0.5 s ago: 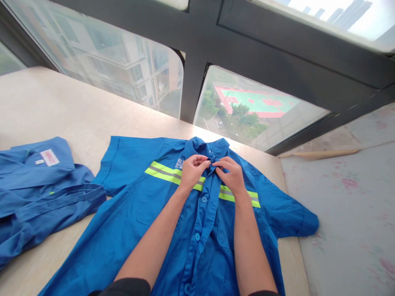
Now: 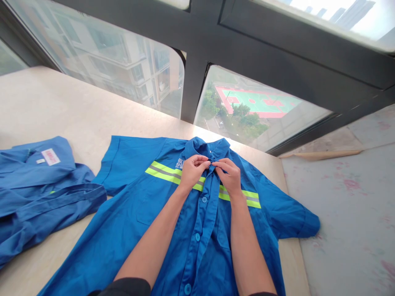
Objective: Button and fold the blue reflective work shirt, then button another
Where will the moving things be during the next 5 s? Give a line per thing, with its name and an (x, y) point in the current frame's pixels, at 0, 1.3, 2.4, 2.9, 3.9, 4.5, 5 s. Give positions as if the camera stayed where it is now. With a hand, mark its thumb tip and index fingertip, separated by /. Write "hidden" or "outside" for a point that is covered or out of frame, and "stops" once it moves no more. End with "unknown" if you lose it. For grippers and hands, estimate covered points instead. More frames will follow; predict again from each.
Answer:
left hand: (211, 162)/(208, 161) (210, 171)/(214, 160) (211, 170)/(215, 164) (208, 169)/(212, 165) stops

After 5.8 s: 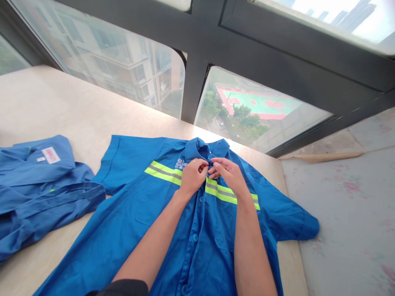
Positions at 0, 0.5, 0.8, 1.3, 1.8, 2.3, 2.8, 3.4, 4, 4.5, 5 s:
left hand: (206, 166)/(209, 166) (209, 169)/(210, 164) (207, 168)/(210, 162) (203, 168)/(208, 159) (208, 168)/(211, 161) (207, 166)/(212, 163) (206, 163)/(209, 161) (203, 166)/(207, 152) (207, 166)/(207, 156) stops
right hand: (214, 164)/(211, 162) (219, 163)/(217, 157) (218, 169)/(210, 156) (221, 166)/(215, 154) (209, 145)/(205, 134) (212, 148)/(211, 148) (217, 143)/(212, 136) (216, 142)/(220, 149) (230, 157)/(238, 149) (245, 155)/(239, 153) (240, 158)/(238, 158)

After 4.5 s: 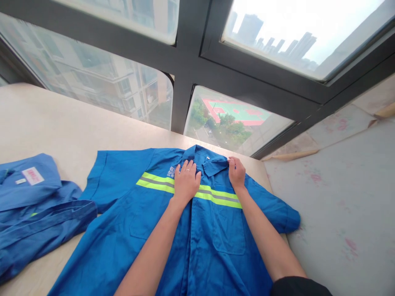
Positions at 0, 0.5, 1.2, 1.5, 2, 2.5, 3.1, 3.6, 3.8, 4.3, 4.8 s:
bright blue reflective work shirt: (191, 240) (190, 241) (187, 242) (188, 243) (192, 232) (189, 233) (189, 239) (185, 241) (186, 245) (182, 279) (181, 279)
left hand: (199, 173)/(198, 165) (198, 173)/(197, 164) (192, 179)/(188, 168) (189, 178)/(189, 170) (188, 154)/(185, 154) (193, 147)/(191, 148) (204, 163)/(199, 148) (189, 182)/(181, 167) (193, 208)/(179, 189) (181, 263)/(171, 232) (155, 274)/(150, 238)
right hand: (231, 160)/(226, 159) (228, 164)/(226, 164) (234, 170)/(233, 170) (233, 173)/(229, 168) (224, 157)/(228, 154) (233, 169)/(232, 165) (215, 169)/(220, 161) (214, 168)/(221, 160) (217, 168)/(225, 162) (219, 251)/(225, 226) (236, 252)/(241, 230)

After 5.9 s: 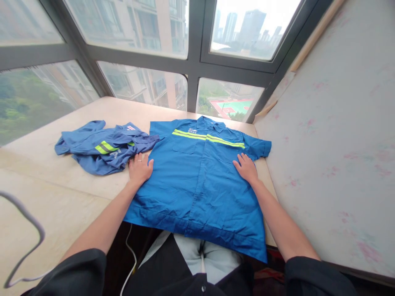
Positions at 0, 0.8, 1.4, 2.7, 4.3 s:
bright blue reflective work shirt: (202, 173) (199, 174) (195, 173) (192, 175) (195, 172)
left hand: (151, 161)/(147, 155) (149, 162)/(143, 163) (219, 158)/(215, 148) (243, 143)/(240, 143) (235, 130)/(239, 131)
right hand: (234, 161)/(238, 155) (232, 170)/(234, 162) (256, 160)/(266, 152) (256, 141)/(259, 142) (243, 161)/(242, 152)

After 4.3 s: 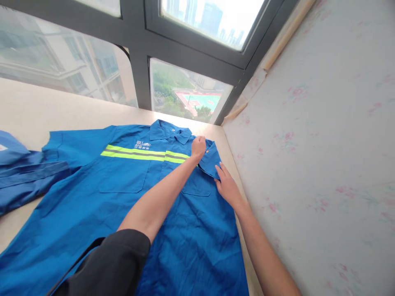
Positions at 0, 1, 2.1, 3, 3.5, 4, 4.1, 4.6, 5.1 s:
bright blue reflective work shirt: (154, 206) (154, 210) (155, 209) (157, 213) (160, 216) (160, 224) (166, 219) (163, 221) (162, 221)
left hand: (205, 139)/(209, 139) (212, 160)/(205, 153) (210, 164)/(209, 154) (189, 176)/(183, 162) (163, 197)/(159, 179) (159, 196)/(151, 181) (159, 196)/(151, 182) (156, 195)/(153, 183) (154, 194)/(155, 181)
right hand: (216, 179)/(214, 166) (224, 187)/(217, 188) (210, 158)/(209, 150) (212, 158)/(215, 151) (212, 158)/(214, 153) unknown

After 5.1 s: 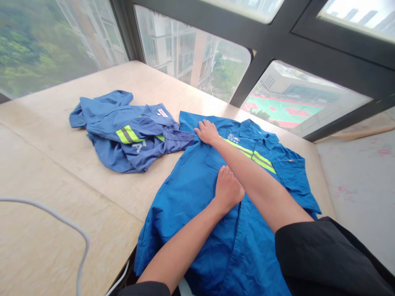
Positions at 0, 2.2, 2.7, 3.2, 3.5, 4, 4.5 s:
bright blue reflective work shirt: (241, 206) (243, 207) (241, 200) (242, 189) stops
right hand: (195, 128)/(199, 124) (186, 119)/(184, 119) (188, 119)/(184, 119) (196, 115)/(192, 115) (216, 124)/(215, 125) (222, 141)/(229, 139) (226, 135)/(227, 138)

